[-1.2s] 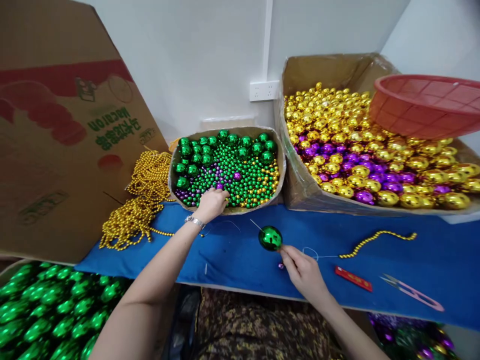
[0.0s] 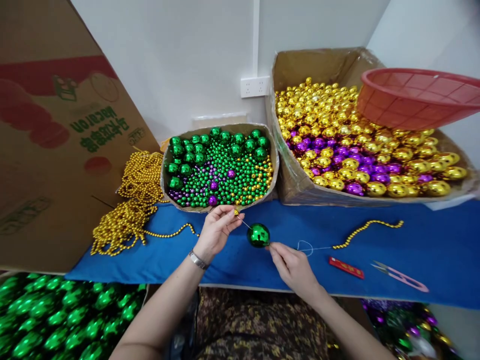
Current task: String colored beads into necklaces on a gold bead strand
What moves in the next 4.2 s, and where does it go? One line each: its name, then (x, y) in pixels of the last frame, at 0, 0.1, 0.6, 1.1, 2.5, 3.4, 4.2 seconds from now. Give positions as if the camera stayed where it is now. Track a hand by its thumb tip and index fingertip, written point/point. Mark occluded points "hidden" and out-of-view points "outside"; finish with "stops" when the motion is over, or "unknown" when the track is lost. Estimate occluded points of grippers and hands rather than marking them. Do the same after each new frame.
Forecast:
large green bead: (259, 236) (258, 236) (259, 235) (267, 240) (276, 219) stops
long threaded needle: (253, 231) (253, 230) (257, 234) (259, 219) hidden (333, 221) (414, 208)
small gold bead: (237, 212) (237, 214) (250, 228) hidden hidden (270, 230) (270, 230)
left hand: (235, 212)/(233, 209) (235, 213)/(233, 209) (249, 223)/(248, 222) (257, 219)/(255, 210) (264, 231)/(283, 223) (251, 263)/(256, 255) (287, 244)/(286, 232)
right hand: (273, 250)/(267, 253) (273, 250)/(267, 253) (272, 241)/(268, 241) (266, 227)/(260, 228) unknown

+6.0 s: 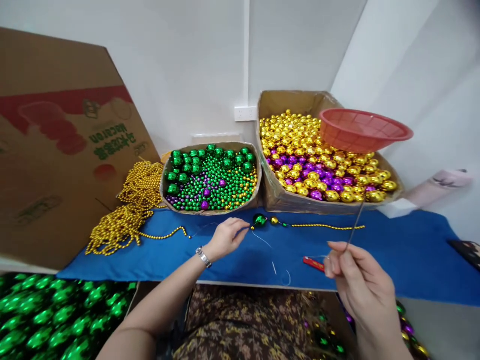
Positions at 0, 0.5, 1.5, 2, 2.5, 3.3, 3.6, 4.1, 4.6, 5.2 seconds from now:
long threaded needle: (355, 226) (303, 228) (243, 230) (244, 236) (244, 242) (245, 242) (247, 242) (241, 248) (244, 248) (245, 245)
large purple bead: (207, 193) (205, 190) (222, 212) (226, 228) (225, 232) (226, 232) (225, 230) (222, 228) (230, 234) (236, 238)
left hand: (246, 229)/(250, 226) (208, 191)/(207, 186) (217, 208)/(222, 202) (222, 225)/(225, 217) (222, 227)/(227, 220) (223, 227)/(227, 223) (222, 226)/(224, 219) (218, 220)/(222, 220) (228, 227)/(228, 223) (236, 235)/(235, 226)

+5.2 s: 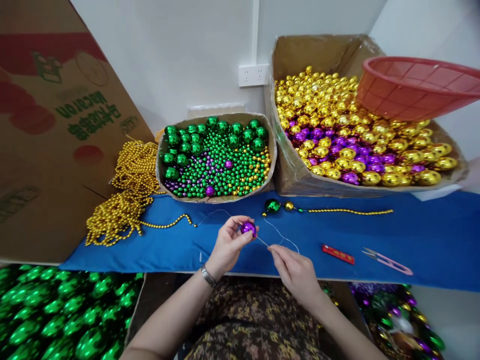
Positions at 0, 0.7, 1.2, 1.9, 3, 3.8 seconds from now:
long threaded needle: (259, 239) (264, 224) (267, 219) (263, 221) (261, 215) (253, 216)
large purple bead: (248, 230) (274, 234) (276, 229) (272, 229) (267, 224) (259, 228)
small green bead: hidden hidden hidden (247, 201) (262, 214) (255, 219)
left hand: (251, 231)/(248, 219) (237, 188)/(237, 188) (243, 182)/(245, 179) (246, 199)/(248, 198) (261, 211)/(262, 209) (255, 214)/(256, 215)
right hand: (277, 254)/(269, 248) (286, 248)/(280, 242) (287, 244)/(280, 239) (286, 244)/(278, 239) (276, 235)/(274, 232) (330, 152)/(331, 145)

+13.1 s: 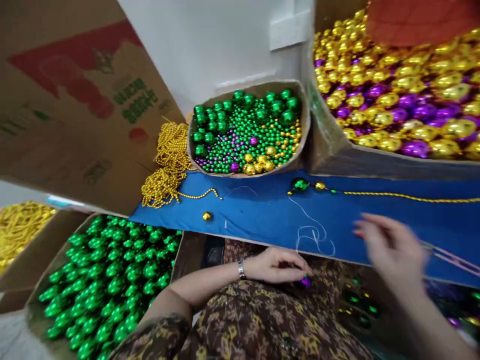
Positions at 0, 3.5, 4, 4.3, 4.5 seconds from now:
large purple bead: (305, 281) hidden hidden hidden (284, 228)
right hand: (366, 229)/(362, 210) (353, 99)/(342, 89) (320, 56)/(312, 44) (358, 105)/(354, 99) (354, 105)/(350, 97)

